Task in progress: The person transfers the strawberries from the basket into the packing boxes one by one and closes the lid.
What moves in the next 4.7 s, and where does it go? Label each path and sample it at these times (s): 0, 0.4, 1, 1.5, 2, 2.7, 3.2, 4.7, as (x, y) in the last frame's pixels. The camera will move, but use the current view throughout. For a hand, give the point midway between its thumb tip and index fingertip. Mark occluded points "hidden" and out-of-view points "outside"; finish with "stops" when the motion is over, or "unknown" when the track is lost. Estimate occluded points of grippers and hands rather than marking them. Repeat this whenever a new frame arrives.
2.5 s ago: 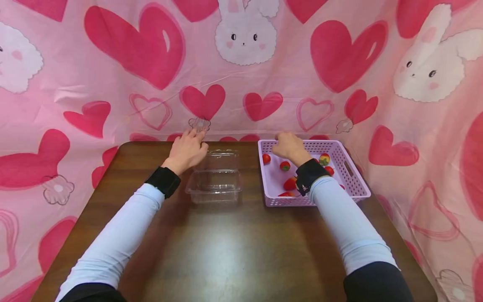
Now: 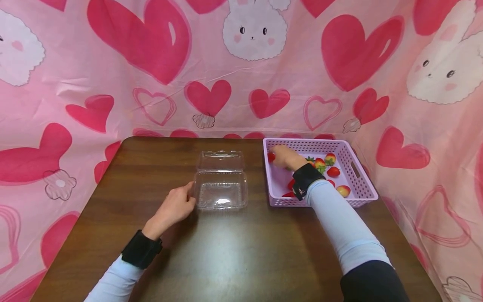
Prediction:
small round red strawberry: (271, 157) (271, 157) (272, 162) (271, 164) (272, 167) (272, 169) (273, 170) (277, 172)
right hand: (272, 158) (273, 160) (274, 161) (272, 163) (272, 167) (273, 170) (273, 171) (276, 173)

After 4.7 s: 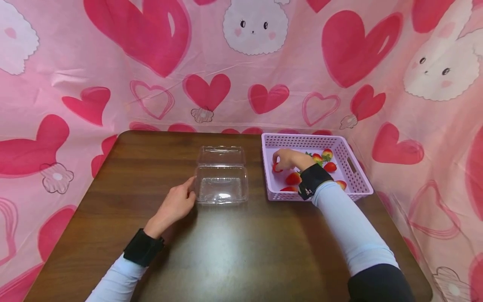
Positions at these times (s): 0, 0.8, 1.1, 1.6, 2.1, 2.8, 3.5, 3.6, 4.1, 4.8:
small round red strawberry: (275, 168) (276, 165) (277, 164) (278, 160) (269, 160) (254, 166) (242, 170) (240, 171) (233, 173) (226, 178)
right hand: (275, 169) (274, 165) (276, 164) (277, 161) (267, 161) (252, 166) (238, 171) (236, 172) (230, 174) (223, 181)

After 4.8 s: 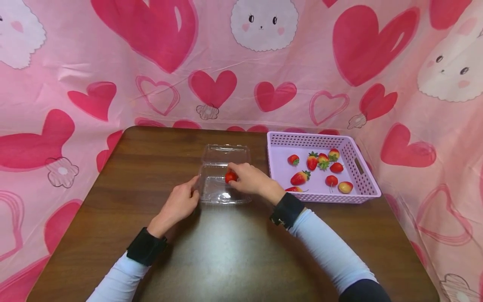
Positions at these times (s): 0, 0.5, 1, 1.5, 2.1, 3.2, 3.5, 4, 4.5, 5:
small round red strawberry: (230, 177) (227, 179) (228, 181) (226, 182) (223, 182) (214, 181) stops
right hand: (227, 180) (225, 181) (226, 183) (225, 182) (225, 181) (215, 182) (214, 183) (214, 183) (219, 182) (235, 174)

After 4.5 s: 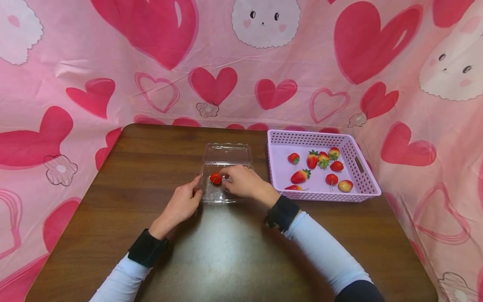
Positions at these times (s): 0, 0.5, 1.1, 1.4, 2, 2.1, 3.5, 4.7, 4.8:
right hand: (220, 181) (236, 173) (256, 170) (266, 171) (284, 179) (288, 181) (296, 186) (292, 184) (291, 184)

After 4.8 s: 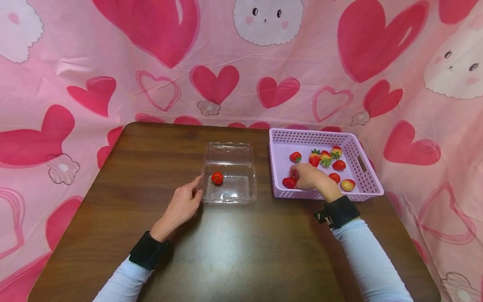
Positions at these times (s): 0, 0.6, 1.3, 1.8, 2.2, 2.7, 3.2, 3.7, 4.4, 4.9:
long red strawberry with yellow top: (291, 183) (290, 181) (289, 174) (291, 171) (287, 169) (283, 168) (276, 168) (268, 169) (257, 172) (251, 174)
right hand: (293, 184) (292, 183) (291, 175) (292, 172) (290, 170) (285, 169) (278, 170) (270, 170) (258, 174) (252, 176)

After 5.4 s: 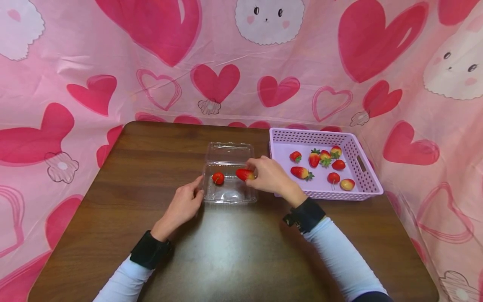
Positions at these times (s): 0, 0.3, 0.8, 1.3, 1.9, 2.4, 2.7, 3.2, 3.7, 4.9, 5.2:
long red strawberry with yellow top: (244, 174) (242, 176) (239, 177) (236, 180) (233, 180) stops
right hand: (245, 177) (242, 177) (239, 180) (237, 181) (234, 181) (231, 180) (229, 179) (230, 179) (237, 174) (268, 165) (278, 165)

